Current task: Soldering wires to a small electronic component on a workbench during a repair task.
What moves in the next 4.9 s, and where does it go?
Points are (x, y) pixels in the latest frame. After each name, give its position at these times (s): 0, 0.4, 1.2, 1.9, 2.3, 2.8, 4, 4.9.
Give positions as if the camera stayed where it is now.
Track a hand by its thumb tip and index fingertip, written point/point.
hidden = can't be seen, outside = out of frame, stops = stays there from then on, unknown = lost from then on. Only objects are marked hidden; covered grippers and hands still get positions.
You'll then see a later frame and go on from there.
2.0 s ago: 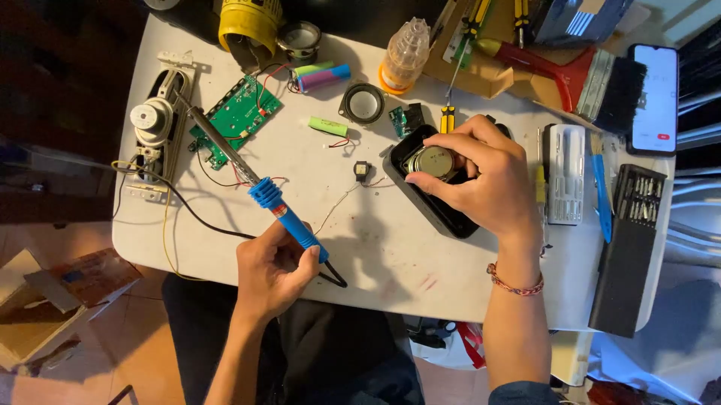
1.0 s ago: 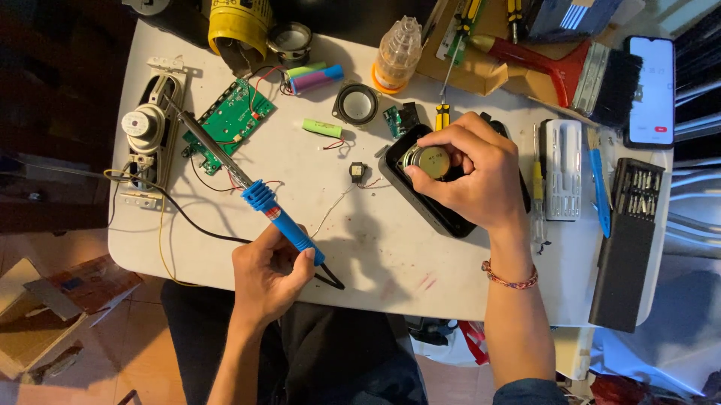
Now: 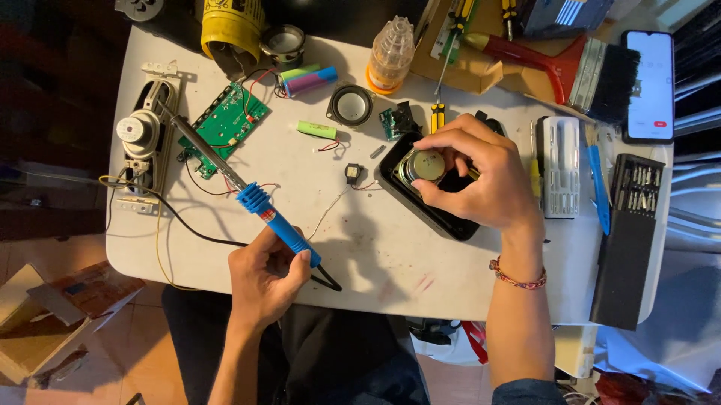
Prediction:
blue-handled soldering iron: (254, 199) (253, 198) (253, 199) (254, 200) (254, 198) (255, 197) (268, 196) (242, 191)
small round metal speaker driver: (424, 166) (424, 168) (422, 166) (418, 167) (417, 167) (414, 164) (365, 179) (255, 179)
left hand: (308, 251)/(305, 251) (311, 251)/(306, 250) (309, 252)/(305, 250) (309, 251)/(304, 250) (308, 250)/(303, 250) (309, 251)/(304, 250) (317, 248)/(305, 253) (290, 247)/(290, 235)
right hand: (419, 180)/(420, 149) (418, 181)/(417, 152) (416, 186)/(416, 149) (407, 187)/(412, 147) (416, 187)/(410, 152) (410, 183)/(408, 146) (370, 187)/(380, 161) (282, 194)/(261, 182)

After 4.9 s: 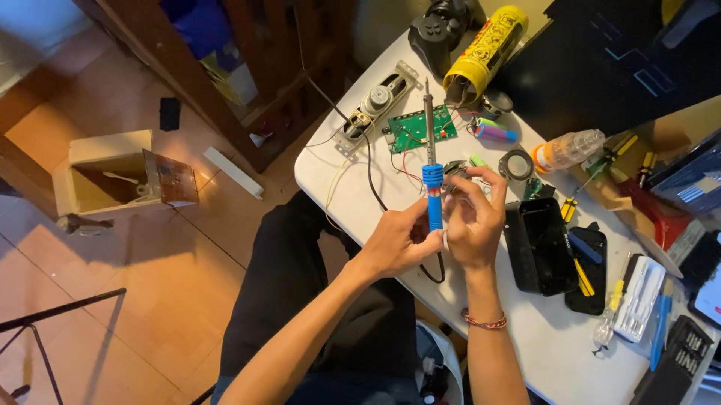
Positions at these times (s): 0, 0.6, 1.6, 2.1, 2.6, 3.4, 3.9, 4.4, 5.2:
blue-handled soldering iron: (433, 177) (430, 177) (433, 177) (434, 179) (434, 172) (473, 222) (490, 218) (489, 219) (490, 225)
thin red wire: (404, 171) (404, 171) (404, 171) (404, 171) (404, 171) (404, 171) (415, 176) (426, 181) (431, 153)
left hand: (447, 233)/(437, 225) (442, 233)/(433, 227) (445, 236)/(434, 229) (446, 237)/(433, 233) (442, 229)/(431, 229) (427, 207)/(420, 214) (417, 183)/(422, 178) (419, 181)/(422, 178) (431, 156)/(431, 152)
right hand: (453, 195)/(447, 179) (440, 184)/(452, 184) (447, 180)/(467, 161) (448, 181)/(476, 164) (448, 210)/(443, 192) (459, 255)/(455, 245) (499, 252)/(500, 230) (498, 251)/(502, 232) (496, 256)/(505, 244)

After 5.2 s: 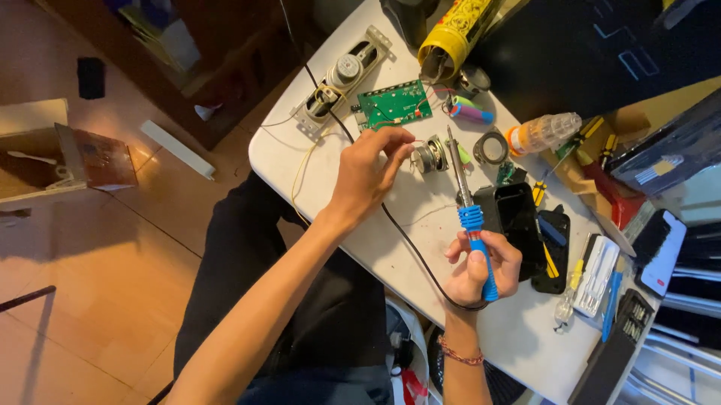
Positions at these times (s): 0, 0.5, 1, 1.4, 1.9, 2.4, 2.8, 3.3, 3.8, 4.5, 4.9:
blue-handled soldering iron: (471, 217) (474, 224) (466, 232) (463, 232) (461, 232) stops
right hand: (478, 250)/(485, 236) (482, 257)/(486, 244) (475, 257)/(483, 249) (470, 255)/(478, 252) (467, 254)/(476, 252) (465, 255)/(475, 253) stops

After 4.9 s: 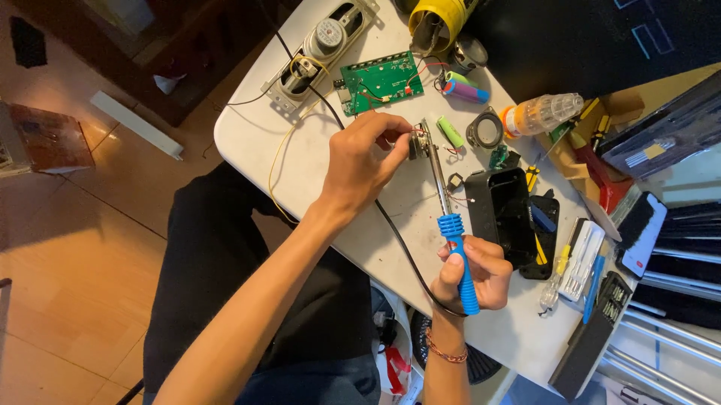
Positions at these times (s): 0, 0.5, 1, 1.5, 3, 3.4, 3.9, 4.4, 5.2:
blue-handled soldering iron: (451, 225) (455, 226) (469, 217) (459, 223) (449, 227) (449, 227) (449, 226) (467, 223) (465, 219)
left hand: (405, 135)/(409, 131) (407, 133)/(406, 129) (411, 141)/(410, 134) (409, 136)/(407, 133) (414, 134)/(413, 132) (413, 136)/(412, 133) (416, 135)/(414, 133) (414, 128)/(411, 129) (408, 125)/(411, 113)
right hand: (454, 251)/(465, 248) (462, 253)/(471, 249) (474, 249)/(481, 241) (465, 253)/(475, 246) (454, 252)/(463, 248) (452, 252)/(461, 250) (453, 253)/(462, 251) (484, 261)/(480, 250) (481, 261)/(478, 243)

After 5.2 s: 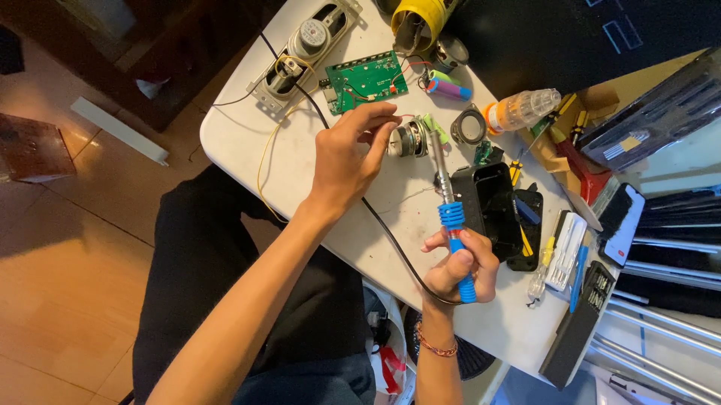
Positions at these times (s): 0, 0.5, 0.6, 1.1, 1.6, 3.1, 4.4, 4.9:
blue-handled soldering iron: (452, 214) (452, 213) (451, 214) (448, 215) (443, 218) (443, 218) (432, 226) (432, 220)
left hand: (393, 122)/(396, 110) (397, 125)/(395, 124) (396, 124)/(396, 125) (395, 125)/(393, 127) (395, 124)/(393, 125) (391, 128)/(388, 128) (397, 131)/(391, 133) (398, 132)/(392, 135)
right hand: (469, 254)/(465, 237) (445, 248)/(460, 230) (452, 249)/(462, 233) (456, 250)/(461, 233) (453, 252)/(458, 236) (449, 251)/(460, 235) (428, 252)/(444, 246) (430, 248)/(444, 239)

